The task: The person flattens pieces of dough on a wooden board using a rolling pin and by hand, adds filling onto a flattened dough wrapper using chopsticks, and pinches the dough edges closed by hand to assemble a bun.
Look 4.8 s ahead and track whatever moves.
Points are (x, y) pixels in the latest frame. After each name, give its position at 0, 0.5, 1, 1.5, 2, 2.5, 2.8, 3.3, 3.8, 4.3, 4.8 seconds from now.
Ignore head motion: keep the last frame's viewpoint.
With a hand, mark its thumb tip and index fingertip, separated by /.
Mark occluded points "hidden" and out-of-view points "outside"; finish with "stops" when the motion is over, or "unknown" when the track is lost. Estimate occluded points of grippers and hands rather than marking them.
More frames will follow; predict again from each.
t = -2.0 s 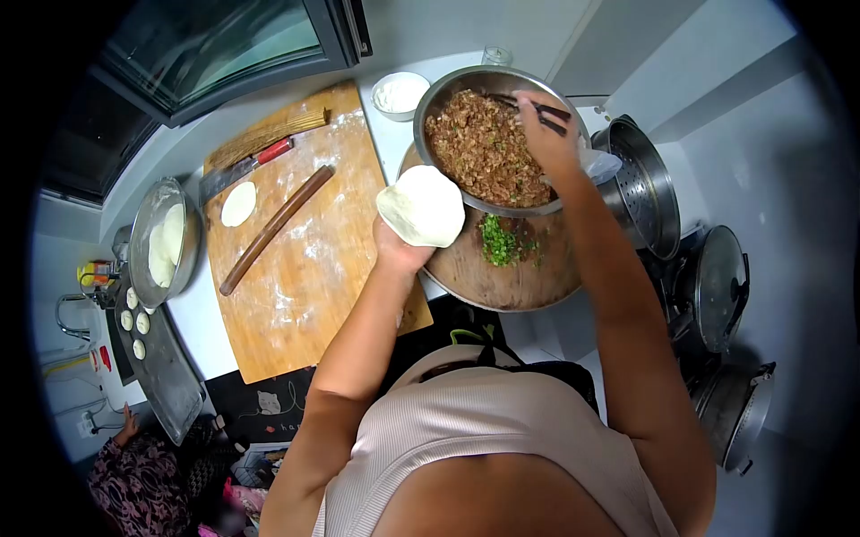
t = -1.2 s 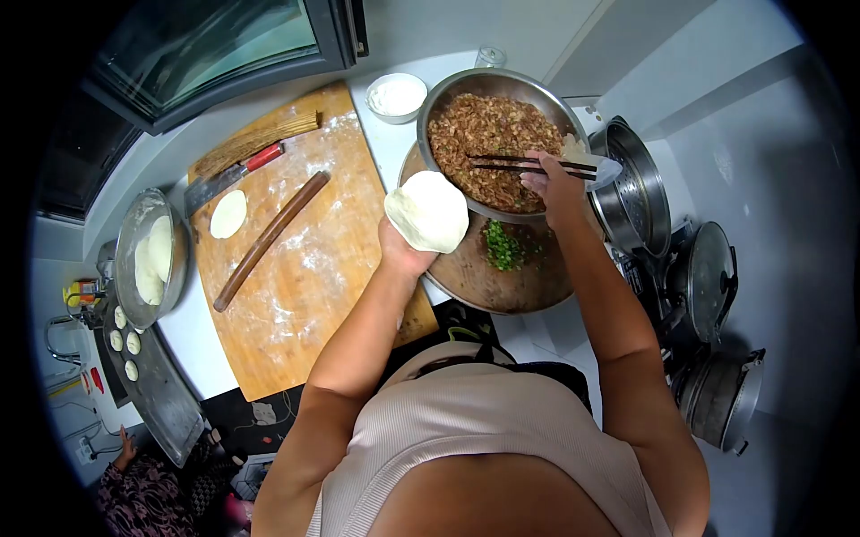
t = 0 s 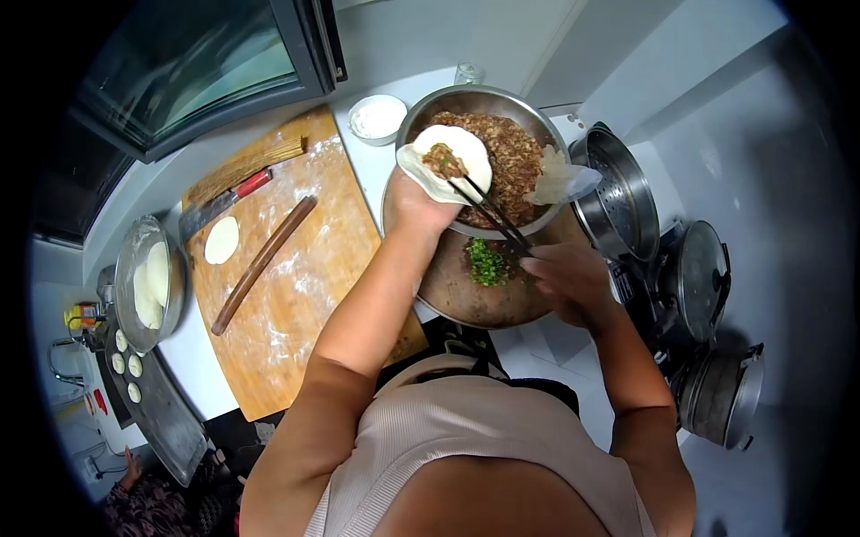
round white dough wrapper: (447, 164) (380, 209) (389, 212) (387, 210) (456, 167) (468, 162) (456, 166) (446, 174) (374, 212) (376, 222) (382, 220)
pair of dark chopsticks: (504, 228) (479, 170) (507, 192) (512, 192) (550, 184) (512, 249) (529, 232) (502, 243) (580, 233) (563, 211) (584, 190)
left hand: (411, 148)/(438, 128) (349, 199)/(373, 179) (360, 200)/(382, 183) (357, 196)/(381, 179) (425, 144)/(453, 126) (437, 140)/(467, 122) (424, 148)/(453, 128) (415, 154)/(445, 135) (345, 196)/(375, 176) (347, 206)/(377, 190) (353, 205)/(386, 187)
right hand: (546, 277)/(536, 265) (482, 168)/(476, 158) (523, 182)/(509, 182) (539, 190)/(524, 184) (588, 193)/(569, 182) (519, 290)/(514, 269) (543, 276)/(538, 260) (521, 284)/(514, 266) (593, 224)/(582, 222) (577, 201)/(566, 200) (601, 179)/(585, 174)

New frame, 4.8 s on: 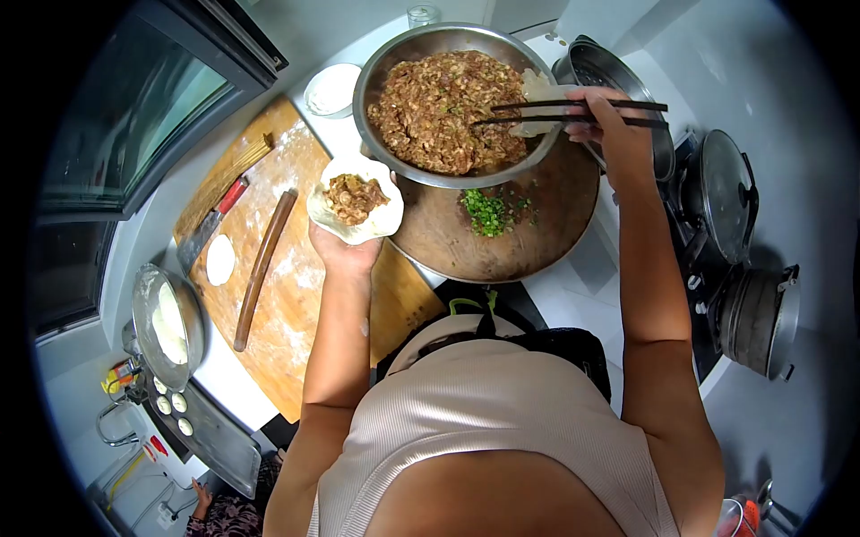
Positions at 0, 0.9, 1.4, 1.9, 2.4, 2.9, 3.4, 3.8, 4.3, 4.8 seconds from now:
round white dough wrapper: (355, 199) (386, 194) (386, 192) (385, 192) (383, 192) (379, 196) (386, 179) (381, 185) (390, 176) (406, 136)
pair of dark chopsticks: (574, 113) (590, 118) (561, 140) (540, 68) (549, 118) (541, 126) (532, 125) (513, 135) (522, 133) (494, 218)
left hand: (319, 193)/(349, 163) (348, 186)/(376, 160) (349, 181)/(381, 154) (351, 183)/(379, 154) (345, 184)/(372, 157) (344, 186)/(371, 158) (349, 169)/(376, 142) (345, 175)/(375, 147) (350, 165)/(377, 139) (362, 126)/(390, 96)
right hand: (591, 96)/(572, 93) (583, 102)/(570, 106) (564, 126)/(552, 126) (551, 50)/(533, 50) (568, 101)/(549, 100) (556, 113)/(543, 112) (571, 122)/(555, 120) (542, 125)/(528, 123) (563, 132)/(545, 128) (520, 263)/(507, 249)

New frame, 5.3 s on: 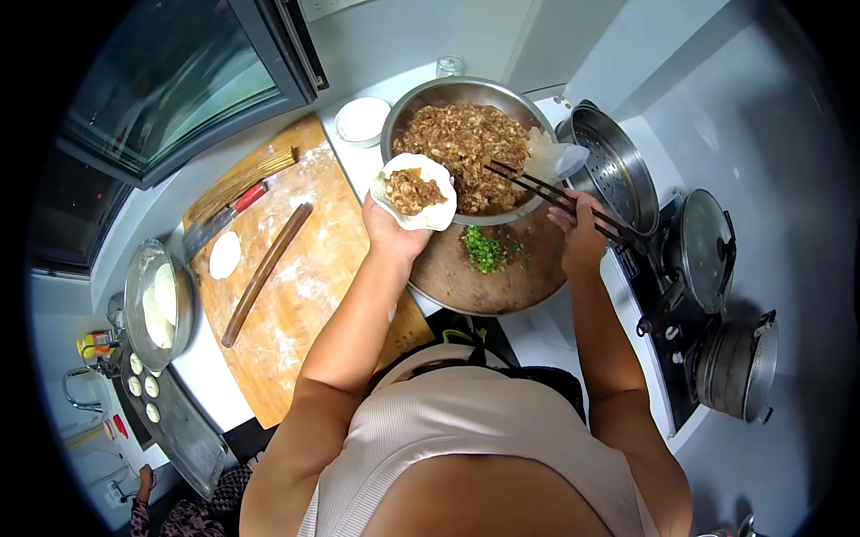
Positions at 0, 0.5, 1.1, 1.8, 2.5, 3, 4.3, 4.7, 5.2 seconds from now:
round white dough wrapper: (414, 192) (426, 187) (451, 173) (387, 216) (266, 362) (201, 414) (206, 387) (211, 381) (219, 375)
pair of dark chopsticks: (559, 201) (553, 195) (515, 228) (501, 228) (495, 236) stops
left hand: (382, 177)/(408, 158) (395, 169)/(420, 153) (419, 151)/(447, 135) (348, 206)/(378, 174) (240, 355)/(243, 326) (185, 412)/(178, 392) (186, 387)/(193, 359) (188, 377)/(203, 347) (194, 366)/(213, 341)
right hand: (583, 198)/(570, 191) (579, 198)/(566, 192) (531, 255)/(521, 238) (521, 225)/(508, 207) (313, 375)/(299, 375) (231, 422)/(223, 418) (212, 375)/(200, 363) (224, 368)/(199, 358) (241, 362)/(221, 365)

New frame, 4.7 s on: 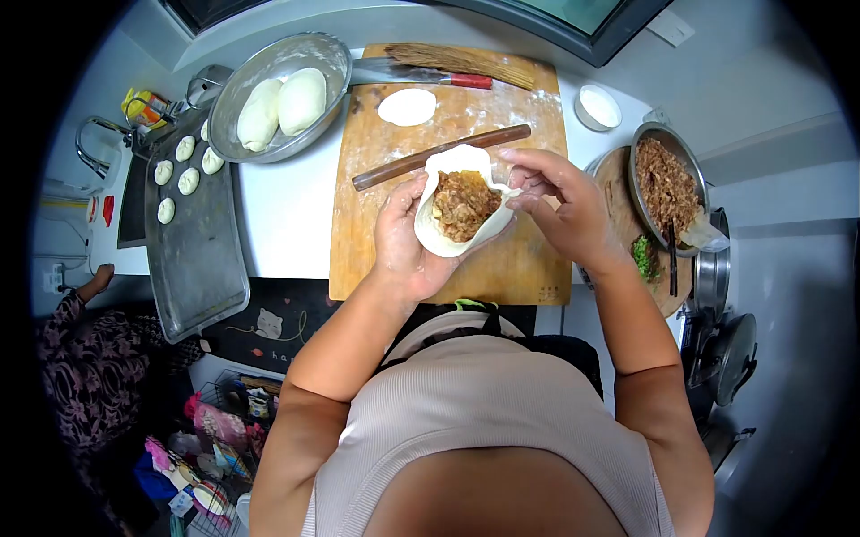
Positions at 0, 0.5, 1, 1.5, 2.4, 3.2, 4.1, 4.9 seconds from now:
round white dough wrapper: (462, 201) (476, 203) (481, 206) (489, 208) (517, 224) (505, 222) (506, 197) (510, 193)
left hand: (423, 174)/(468, 161) (446, 169)/(489, 166) (455, 171)/(499, 169) (462, 163)/(509, 169) (518, 200)/(526, 188) (487, 176)/(520, 182) (508, 173)/(522, 163) (519, 185)/(521, 167)
right hand: (516, 202)/(504, 167) (530, 211)/(520, 197) (536, 206)/(528, 193) (542, 206)/(540, 193) (551, 220)/(552, 209) (540, 211)/(545, 200) (538, 190)/(541, 177) (540, 200)/(539, 179)

